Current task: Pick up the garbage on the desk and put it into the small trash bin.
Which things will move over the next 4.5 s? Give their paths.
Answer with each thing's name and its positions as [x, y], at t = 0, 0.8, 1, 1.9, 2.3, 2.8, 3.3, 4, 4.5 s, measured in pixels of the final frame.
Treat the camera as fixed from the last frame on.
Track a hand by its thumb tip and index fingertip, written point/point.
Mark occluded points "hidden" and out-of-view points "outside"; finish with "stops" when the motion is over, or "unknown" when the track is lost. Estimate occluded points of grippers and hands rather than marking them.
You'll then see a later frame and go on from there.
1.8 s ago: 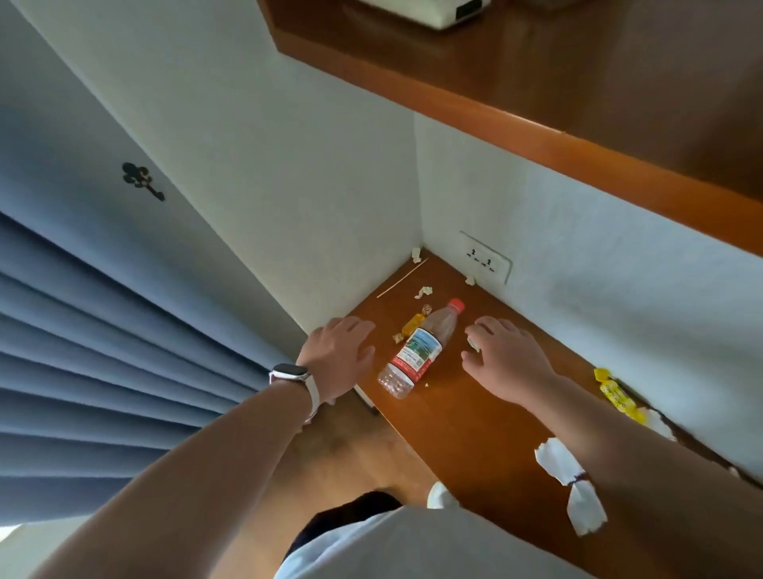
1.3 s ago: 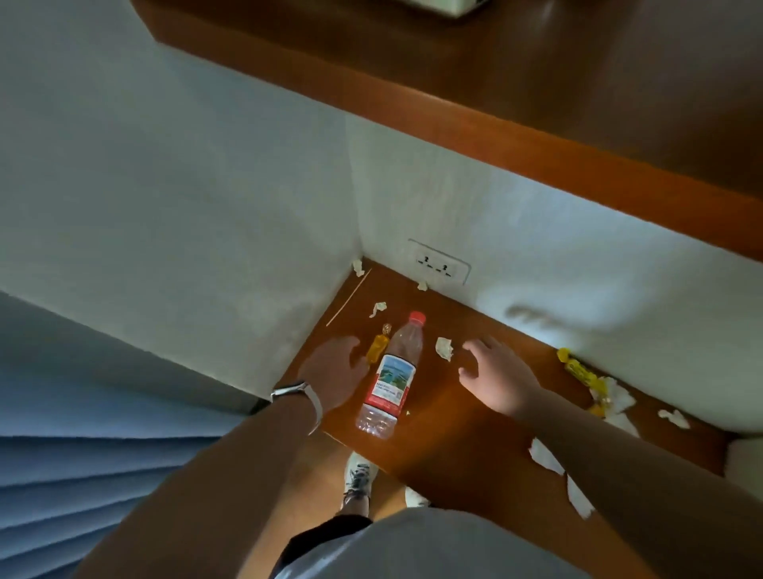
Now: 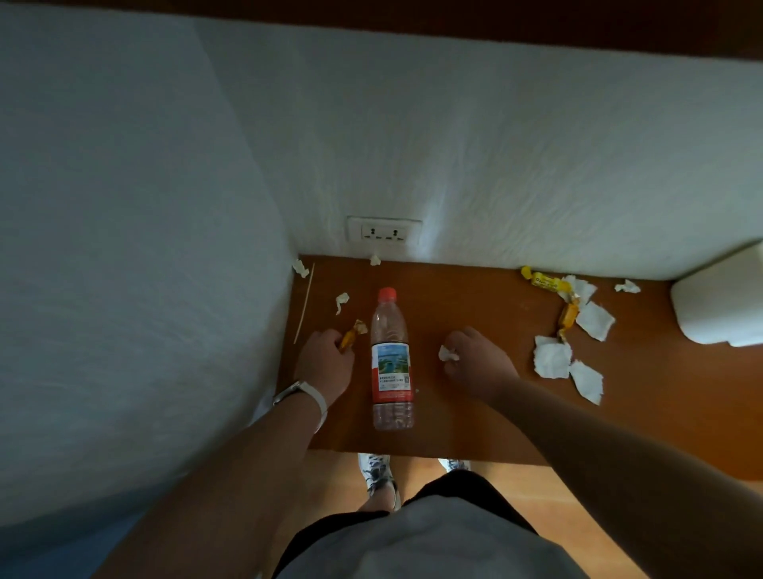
orange candy wrapper: [351, 337] [492, 271] [567, 270] outside outside [745, 267] stops
small crumpled tissue wad: [447, 353] [560, 300] [658, 313] outside outside outside hidden hidden hidden
torn white tissue piece: [552, 358] [552, 358] [552, 358] [552, 358] [552, 358] [552, 358] [552, 358] [553, 358] [539, 374]
torn white tissue piece: [587, 382] [587, 382] [587, 382] [587, 382] [587, 382] [587, 382] [587, 382] [583, 379] [566, 387]
left hand: [347, 342]/[348, 346] [503, 275]/[500, 282] [584, 274]/[577, 283] outside outside outside [674, 313]/[668, 295] [564, 371]/[556, 341] [541, 374]/[537, 365]
right hand: [445, 359]/[444, 344] [557, 305]/[560, 296] [643, 311]/[642, 301] outside outside outside outside [619, 387]/[602, 364] [590, 393]/[579, 385]

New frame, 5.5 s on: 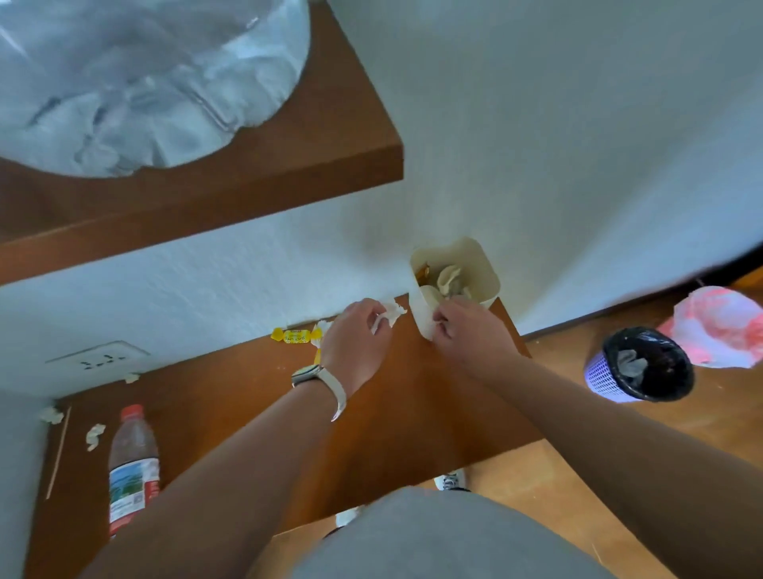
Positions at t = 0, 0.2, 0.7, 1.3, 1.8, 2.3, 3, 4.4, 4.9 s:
torn white tissue piece: [389, 314] [413, 287] [453, 292] [450, 295] [448, 297] [448, 297] [448, 297] hidden hidden
torn white tissue piece: [440, 322] [459, 292] [467, 287] hidden hidden hidden hidden hidden hidden
yellow candy wrapper: [296, 335] [296, 335] [296, 335] [296, 335] [296, 335] [307, 339] [316, 350] [425, 275] [426, 274]
torn white tissue piece: [347, 357] [347, 357] [347, 357] [347, 357] [347, 357] [342, 358] [356, 373] [455, 272] [453, 283]
left hand: [383, 316]/[385, 313] [408, 286]/[415, 281] [448, 297]/[443, 285] [354, 337]/[348, 317] [296, 361]/[292, 334] [297, 359]/[297, 330] [305, 357]/[304, 345] [417, 272]/[426, 259] [398, 294]/[392, 276]
right hand: [438, 321]/[436, 319] [469, 290]/[467, 288] [481, 280]/[477, 274] [418, 322]/[414, 306] [355, 375]/[347, 353] [341, 380]/[335, 361] [356, 377]/[357, 378] [477, 267]/[471, 266] [444, 288]/[439, 284]

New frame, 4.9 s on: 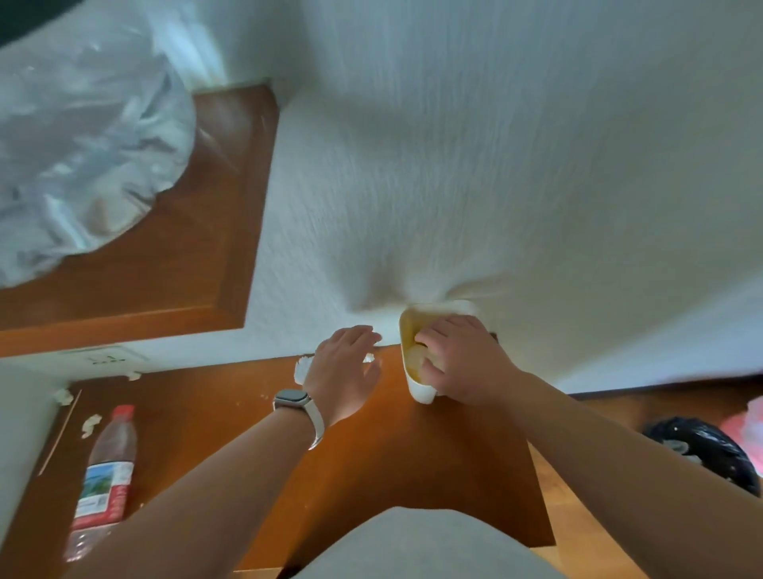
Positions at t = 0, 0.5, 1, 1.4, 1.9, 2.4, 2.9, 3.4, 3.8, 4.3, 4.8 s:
orange candy wrapper: [307, 398] [307, 398] [312, 392] [268, 404] [273, 398] [350, 348] [416, 325] [420, 375] hidden hidden hidden
torn white tissue piece: [304, 369] [304, 369] [304, 369] [298, 374] [304, 404] [376, 372] [458, 337] [465, 351] hidden hidden hidden
left hand: [379, 355]/[379, 331] [291, 395]/[298, 369] [301, 399]/[302, 387] [258, 413]/[259, 410] [264, 408]/[265, 405] [346, 360]/[342, 347] [408, 323]/[412, 318] [419, 331]/[431, 329] [397, 364]/[390, 338] [272, 428]/[257, 399] [127, 476]/[116, 455]
right hand: [425, 361]/[426, 351] [334, 418]/[334, 400] [316, 398]/[317, 384] [304, 389]/[299, 366] [313, 406]/[309, 409] [376, 376]/[378, 372] [465, 348]/[464, 344] [472, 366]/[469, 365] [435, 366]/[435, 365] [345, 388]/[340, 375] [358, 377]/[354, 361]

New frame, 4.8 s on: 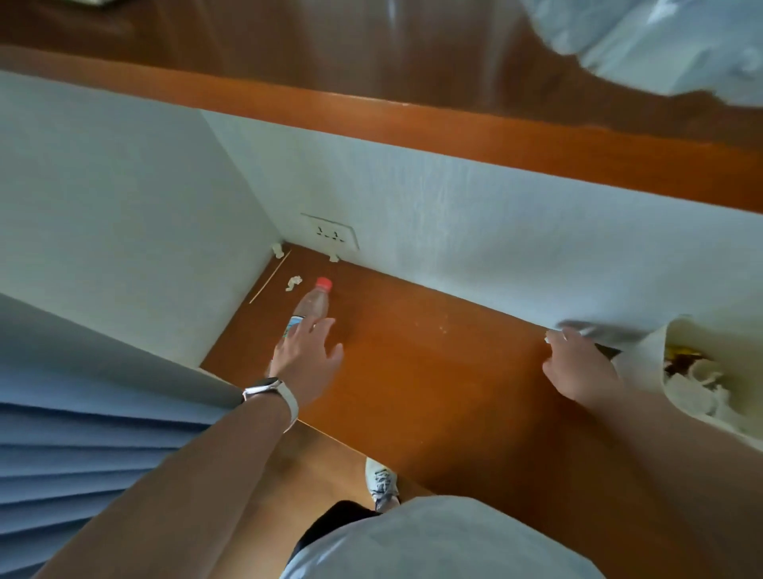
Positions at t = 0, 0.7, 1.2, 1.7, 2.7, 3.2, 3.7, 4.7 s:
small twisted tissue scrap: [551, 337] [428, 336] [356, 293] [361, 304] [542, 344] outside outside hidden
small curled tissue scrap: [293, 283] [293, 283] hidden hidden [468, 310] [666, 356] [720, 345] hidden
left hand: [340, 341]/[332, 319] [294, 290]/[290, 279] [298, 293]/[300, 271] [286, 293]/[292, 290] [474, 313]/[476, 302] [685, 360]/[688, 348] [726, 349]/[726, 337] [641, 365]/[639, 331]
right hand: [554, 358]/[550, 339] [424, 340]/[424, 340] [351, 293]/[351, 289] [355, 306]/[355, 301] [533, 346]/[530, 342] outside outside [727, 408]/[715, 399]

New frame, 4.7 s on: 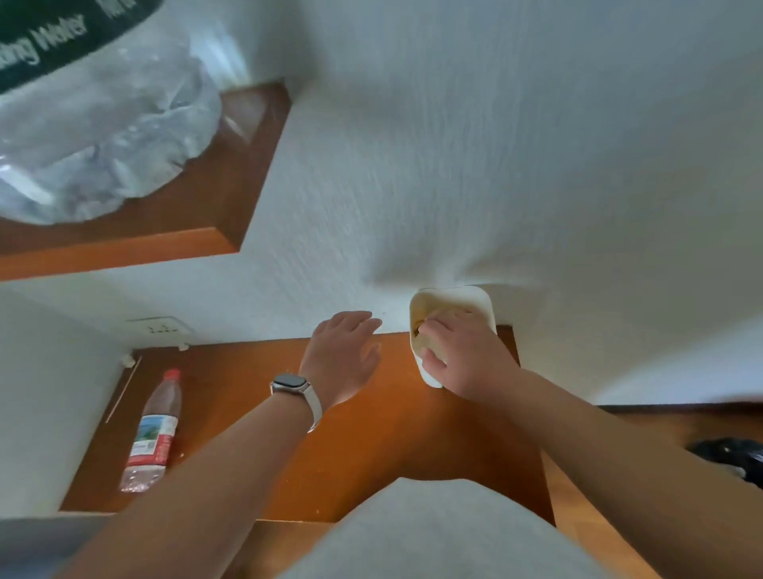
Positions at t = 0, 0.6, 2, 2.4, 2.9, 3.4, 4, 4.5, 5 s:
small crumpled tissue scrap: [128, 361] [128, 361] [128, 361] [128, 361] hidden hidden [141, 384] [108, 383] [84, 375]
thin wooden skewer: [123, 389] [123, 389] [123, 389] [123, 389] [131, 381] [139, 372] [135, 381] [100, 402] [72, 402]
tiny white tissue scrap: [184, 347] [184, 347] [184, 347] [184, 347] hidden hidden hidden [147, 356] [137, 358]
left hand: [377, 342]/[377, 316] [153, 494]/[144, 456] [44, 472]/[40, 448] [98, 395]/[94, 378] [120, 369]/[117, 348] [126, 379]/[133, 376] [123, 387]/[128, 384] [105, 381]/[95, 394] [78, 377]/[69, 391]
right hand: [427, 349]/[432, 345] [207, 477]/[209, 437] [115, 399]/[118, 379] [147, 365]/[148, 355] [163, 353]/[160, 353] [175, 356]/[176, 354] [166, 354]/[164, 355] [135, 355]/[130, 351] [128, 365]/[119, 364]

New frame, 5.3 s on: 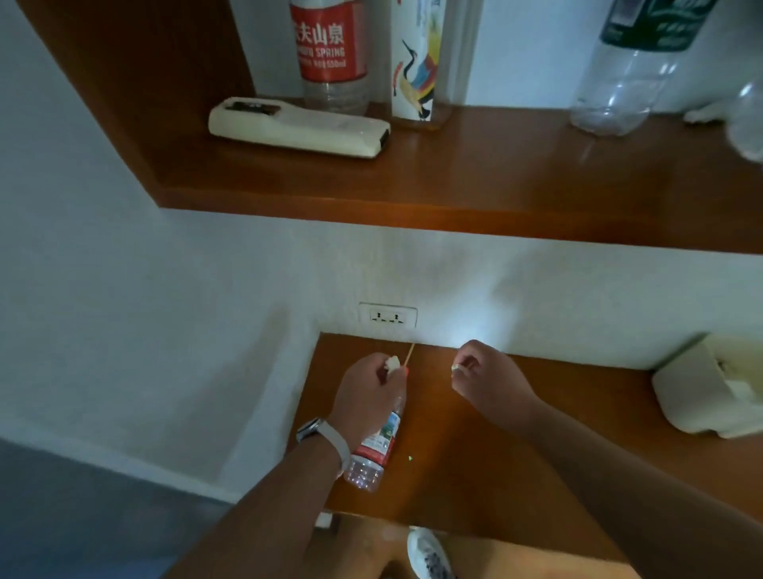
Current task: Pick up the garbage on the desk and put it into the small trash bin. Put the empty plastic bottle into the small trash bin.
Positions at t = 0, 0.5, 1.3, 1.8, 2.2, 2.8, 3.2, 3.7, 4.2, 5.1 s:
small crumpled tissue scrap: [392, 364] [493, 408] outside outside outside [761, 343] hidden hidden hidden hidden
thin wooden skewer: [397, 380] [490, 438] outside outside outside hidden hidden hidden hidden hidden
tiny white tissue scrap: [457, 368] [577, 437] outside outside outside outside hidden hidden hidden hidden
left hand: [402, 369]/[398, 382] [501, 409]/[495, 423] outside outside outside [760, 349]/[743, 341] outside/[756, 350] outside/[735, 371] [641, 438]/[619, 399] [394, 434]/[373, 407]
right hand: [457, 374]/[454, 371] [573, 436]/[569, 429] outside outside outside outside outside outside [728, 442]/[695, 407] [425, 449]/[429, 416]

